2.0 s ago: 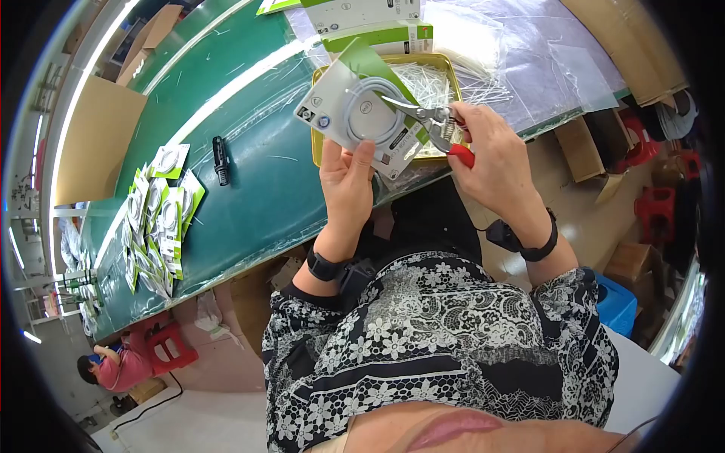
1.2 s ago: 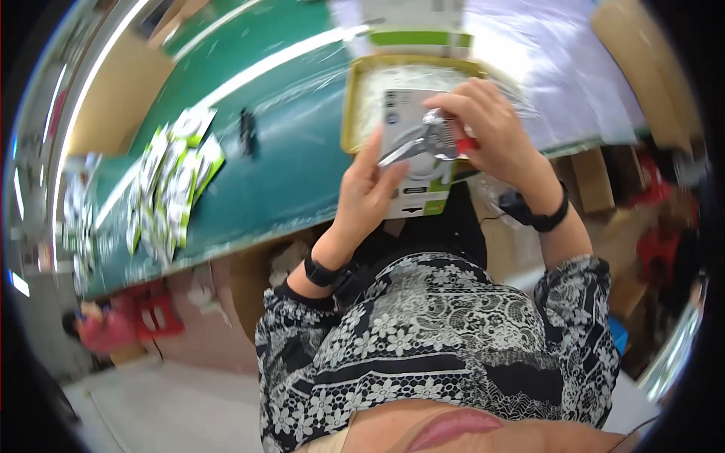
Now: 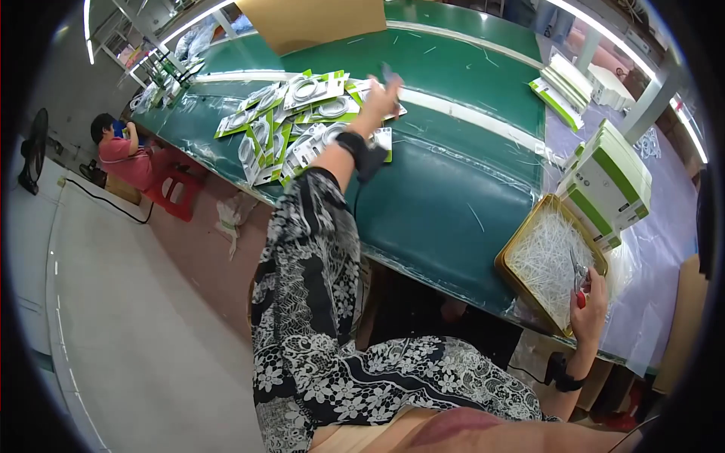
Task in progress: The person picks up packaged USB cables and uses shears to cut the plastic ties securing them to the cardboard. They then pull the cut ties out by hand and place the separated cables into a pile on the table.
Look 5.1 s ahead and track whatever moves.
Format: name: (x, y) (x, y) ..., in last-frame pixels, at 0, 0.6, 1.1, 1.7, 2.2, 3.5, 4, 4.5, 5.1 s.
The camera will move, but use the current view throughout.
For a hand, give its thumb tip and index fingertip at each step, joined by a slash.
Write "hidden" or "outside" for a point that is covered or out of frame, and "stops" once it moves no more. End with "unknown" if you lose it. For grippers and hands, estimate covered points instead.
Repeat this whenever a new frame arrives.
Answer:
red-handled shears: (580, 281) (582, 281) (569, 283) (557, 296) (565, 294) (572, 284) (558, 292) (558, 287) (556, 281)
small black tool: (386, 75) (316, 52) stops
green-white carded USB cable: (256, 136) (259, 128) (275, 138) (389, 171) (359, 155) (538, 238) (541, 253) (540, 262) (546, 269)
left hand: (399, 78)/(389, 88) (259, 134)/(234, 125) (296, 160)/(276, 147) (390, 190)/(375, 163) (341, 168)/(332, 157) (501, 214)/(523, 216) (513, 230)/(531, 232) (515, 246)/(533, 247) (523, 254)/(540, 256)
right hand: (580, 295)/(590, 267) (582, 298)/(591, 269) (567, 296)/(577, 269) (558, 310)/(567, 281) (561, 306)/(574, 279) (579, 303)/(590, 273) (564, 311)/(570, 291) (564, 306)/(568, 288) (561, 301)/(568, 278)

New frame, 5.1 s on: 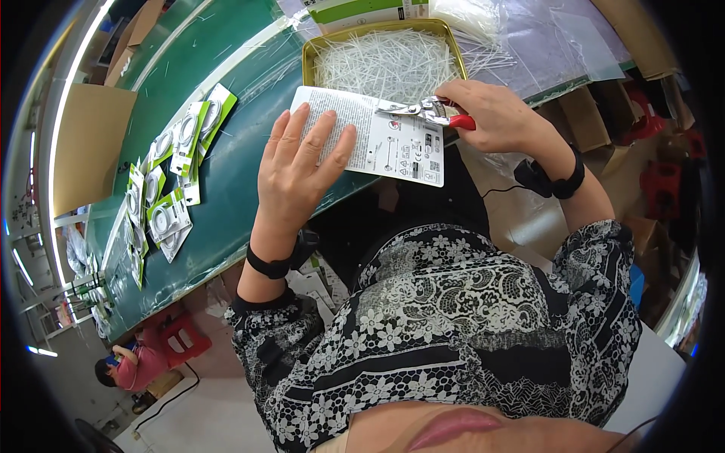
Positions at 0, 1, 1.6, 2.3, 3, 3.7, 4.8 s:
red-handled shears: (432, 111) (432, 130) (444, 100) (427, 69) (445, 63) (445, 52) (448, 124)
green-white carded USB cable: (369, 135) (366, 129) (362, 110) (333, 89) (343, 99) (298, 328) hidden
green-white carded USB cable: (168, 215) (168, 215) (168, 215) (168, 215) (168, 215) (168, 215) (195, 227)
left hand: (336, 148)/(350, 130) (334, 137)/(346, 122) (313, 129)/(326, 108) (334, 151)/(323, 117) (323, 157)/(312, 123) (298, 347)/(287, 329) (179, 216)/(193, 194)
right hand: (462, 123)/(442, 94) (471, 136)/(439, 106) (470, 111)/(447, 84) (466, 85)/(451, 41) (439, 89)/(425, 48) (467, 58)/(440, 32) (449, 142)/(422, 95)

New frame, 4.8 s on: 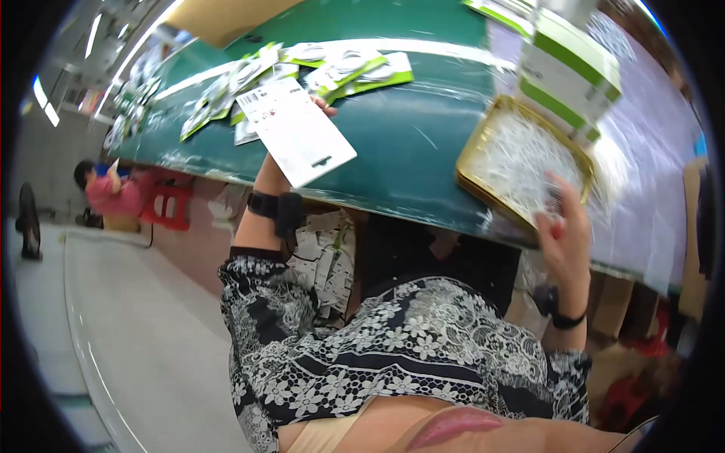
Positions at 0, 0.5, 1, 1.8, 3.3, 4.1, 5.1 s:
red-handled shears: (554, 204) (509, 174) (507, 167) (498, 186) (530, 155) (530, 171) (530, 150)
green-white carded USB cable: (296, 130) (448, 153) (466, 156) hidden (492, 106) (489, 121) (272, 280)
left hand: (290, 111)/(314, 105) (457, 120)/(485, 120) (484, 138)/(497, 128) unknown
right hand: (545, 216)/(553, 175) (522, 199)/(530, 163) (520, 191)/(526, 161) (508, 206)/(513, 174) (535, 179)/(547, 150) (526, 188)/(534, 169) (537, 167)/(539, 132)

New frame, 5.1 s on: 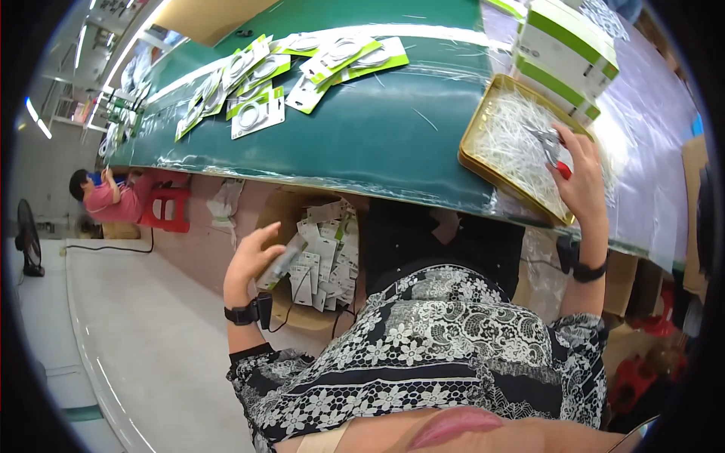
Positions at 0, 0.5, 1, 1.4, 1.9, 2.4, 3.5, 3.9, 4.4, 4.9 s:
red-handled shears: (551, 147) (584, 207) (557, 193) (547, 165) (567, 180) (587, 152) (585, 96) (535, 146) (558, 179) (543, 174)
green-white carded USB cable: (340, 58) (346, 54) (412, 72) (511, 118) (525, 129) (532, 141) (523, 158) (513, 164) (502, 127) (511, 143)
left hand: (278, 239)/(281, 215) (343, 66)/(325, 42) (369, 55)/(421, 61) (471, 99)/(519, 103) (495, 109)/(535, 120) (515, 144)/(536, 145) (498, 135)/(527, 154) (488, 131)/(523, 149) (465, 104)/(514, 113) (487, 123)/(520, 127)
right hand: (556, 165)/(560, 129) (568, 214)/(581, 194) (544, 209)/(563, 178) (544, 191)/(573, 162) (555, 190)/(576, 172) (563, 162)/(565, 145) (566, 105)/(560, 93) (543, 126)/(539, 113) (558, 199)/(577, 171) (549, 195)/(562, 167)

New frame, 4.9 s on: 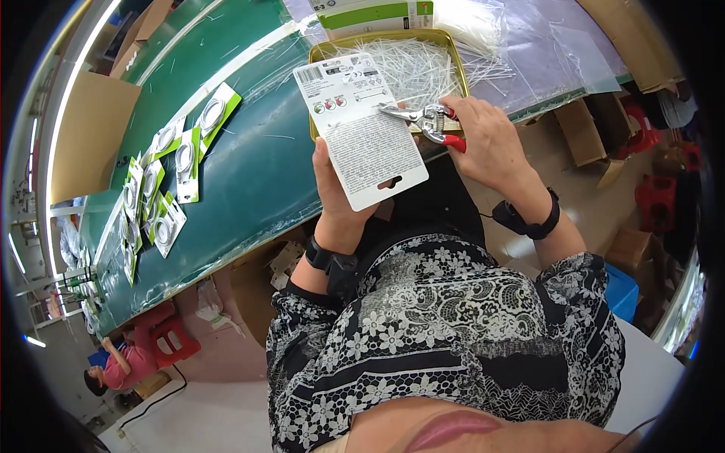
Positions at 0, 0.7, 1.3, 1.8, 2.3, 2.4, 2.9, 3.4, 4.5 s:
red-handled shears: (432, 121) (424, 107) (417, 128) (484, 91) (446, 91) (446, 89) (431, 82) (439, 78) (426, 74)
green-white carded USB cable: (361, 130) (383, 139) (376, 133) (343, 89) (352, 87) (354, 86) (364, 91) (355, 87) (260, 259)
left hand: (318, 136)/(371, 97) (352, 146)/(403, 115) (352, 139)/(392, 110) (369, 136)/(329, 87) (366, 137)/(340, 90) (365, 137)/(341, 90) (376, 142)/(357, 92) (359, 137)/(339, 83) (283, 294)/(234, 264)
right hand: (454, 137)/(447, 100) (443, 122)/(441, 86) (442, 139)/(429, 103) (480, 114)/(484, 73) (474, 104)/(471, 67) (474, 100)/(470, 65) (467, 90)/(453, 60) (477, 75)/(459, 45) (439, 88)/(421, 50)

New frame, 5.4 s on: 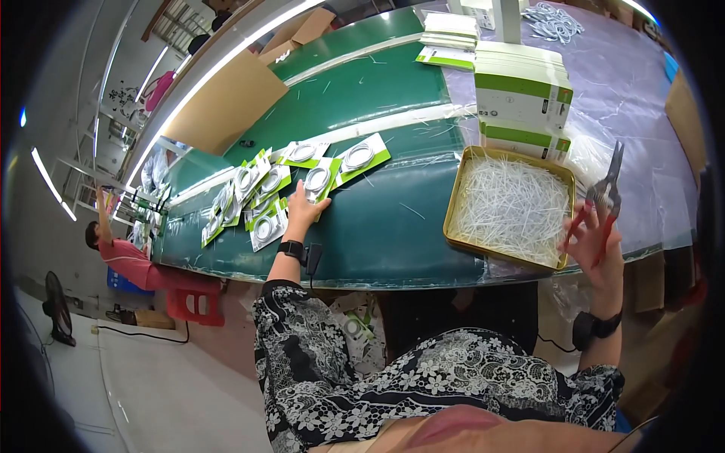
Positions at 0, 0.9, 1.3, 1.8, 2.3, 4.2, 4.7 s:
red-handled shears: (603, 198) (509, 222) (504, 220) (508, 231) (542, 166) (523, 221) (525, 230)
green-white carded USB cable: (321, 180) (463, 206) (465, 209) (475, 216) (498, 220) (491, 234) (490, 236)
left hand: (328, 203)/(300, 183) (425, 234)/(471, 200) (438, 240)/(474, 208) (452, 243)/(481, 215) (462, 232)/(503, 222) (447, 236)/(500, 235) (451, 227)/(500, 236)
right hand: (615, 231)/(580, 198) (516, 251)/(531, 209) (509, 248)/(522, 209) (516, 255)/(526, 220) (521, 196)/(523, 176) (534, 240)/(542, 220) (538, 249)/(545, 230)

